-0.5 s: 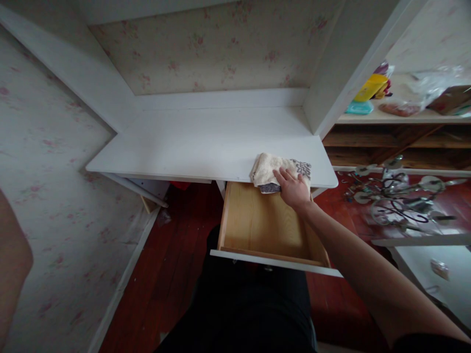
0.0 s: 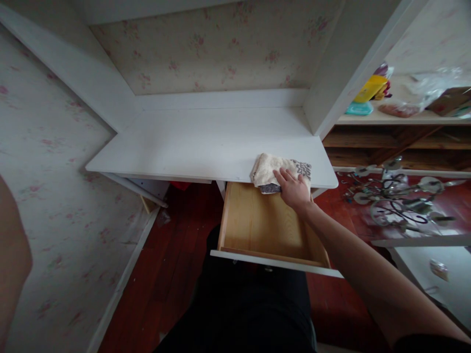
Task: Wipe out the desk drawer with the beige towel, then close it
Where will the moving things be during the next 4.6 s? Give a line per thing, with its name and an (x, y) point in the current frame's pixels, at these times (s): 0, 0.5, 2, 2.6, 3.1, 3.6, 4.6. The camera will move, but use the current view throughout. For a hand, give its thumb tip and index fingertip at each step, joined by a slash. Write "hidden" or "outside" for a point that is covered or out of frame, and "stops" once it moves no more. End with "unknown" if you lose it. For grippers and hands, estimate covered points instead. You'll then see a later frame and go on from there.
beige patterned towel: (278, 173) (286, 172) (272, 220) (271, 216) (277, 203) (262, 198) (245, 229)
right hand: (285, 185)/(276, 172) (301, 184)/(297, 161) (281, 232)/(267, 215) (282, 227)/(271, 212) (279, 216)/(277, 205) (253, 196)/(257, 191) (248, 249)/(241, 245)

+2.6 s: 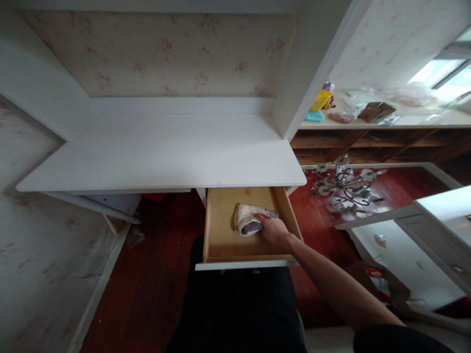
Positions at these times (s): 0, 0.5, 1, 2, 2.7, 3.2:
beige patterned towel: (253, 219) (258, 205) (243, 202) (230, 236) (250, 235) (264, 234)
right hand: (265, 228)/(253, 215) (260, 217)/(258, 207) (235, 201)/(238, 195) (234, 256)/(227, 253) unknown

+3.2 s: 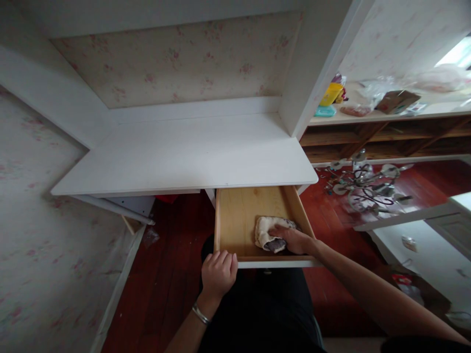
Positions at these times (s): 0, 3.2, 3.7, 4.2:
beige patterned towel: (274, 233) (282, 243) (271, 208) (259, 198)
right hand: (285, 243)/(269, 236) (292, 246)/(282, 250) (280, 213)/(265, 205) (260, 204)/(252, 192)

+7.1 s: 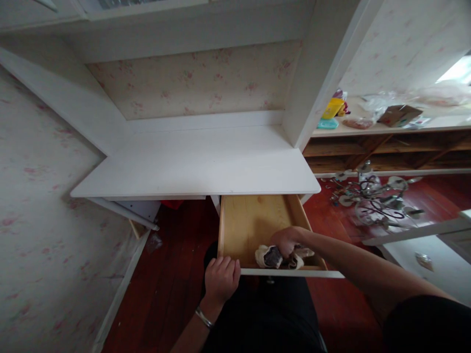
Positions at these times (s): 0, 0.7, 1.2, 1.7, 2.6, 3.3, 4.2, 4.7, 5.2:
beige patterned towel: (281, 256) (288, 226) (292, 210) (293, 209) (283, 260) (225, 257) (225, 206) (228, 213) (335, 224)
left hand: (236, 262)/(234, 271) (237, 261)/(234, 271) (236, 261)/(235, 269) (236, 260)/(235, 269) (218, 259)/(223, 262) (207, 268)/(211, 261) (207, 267)/(216, 266) (210, 275)/(212, 274) (229, 271)/(230, 265)

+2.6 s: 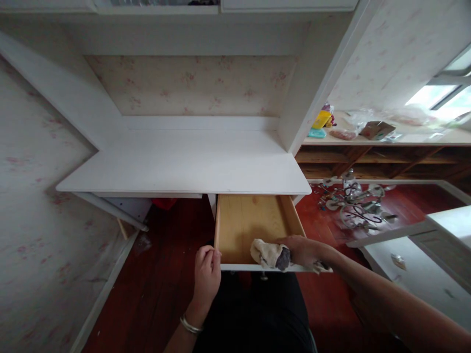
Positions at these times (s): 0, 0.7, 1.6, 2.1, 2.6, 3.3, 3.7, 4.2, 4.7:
beige patterned towel: (278, 255) (222, 252) (222, 204) (225, 211) (325, 220) (315, 240) (311, 234) (282, 210) (274, 211)
wooden drawer with white front: (262, 231) (262, 234) (262, 236) (261, 233) (260, 227) (254, 203) (253, 199) stops
left hand: (216, 254)/(221, 257) (204, 264)/(207, 258) (204, 263)/(212, 262) (206, 270)/(208, 271) (226, 267)/(226, 261) (230, 214)/(229, 202) (228, 208)/(230, 203) (204, 177)/(202, 172) (200, 178)/(195, 173)
right hand: (288, 259)/(277, 255) (228, 253)/(211, 248) (230, 203)/(221, 195) (241, 216)/(231, 203) (322, 222)/(324, 212) (321, 241)/(310, 232) (310, 237)/(315, 232) (282, 209)/(287, 205) (272, 208)/(277, 206)

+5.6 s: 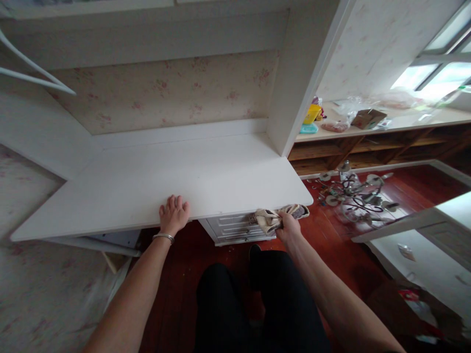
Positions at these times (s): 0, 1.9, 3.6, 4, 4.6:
beige patterned towel: (280, 217) (277, 225) (246, 236) (279, 221) hidden
right hand: (277, 212)/(284, 208) (272, 219)/(277, 217) (247, 231)/(252, 227) (276, 214)/(278, 210) unknown

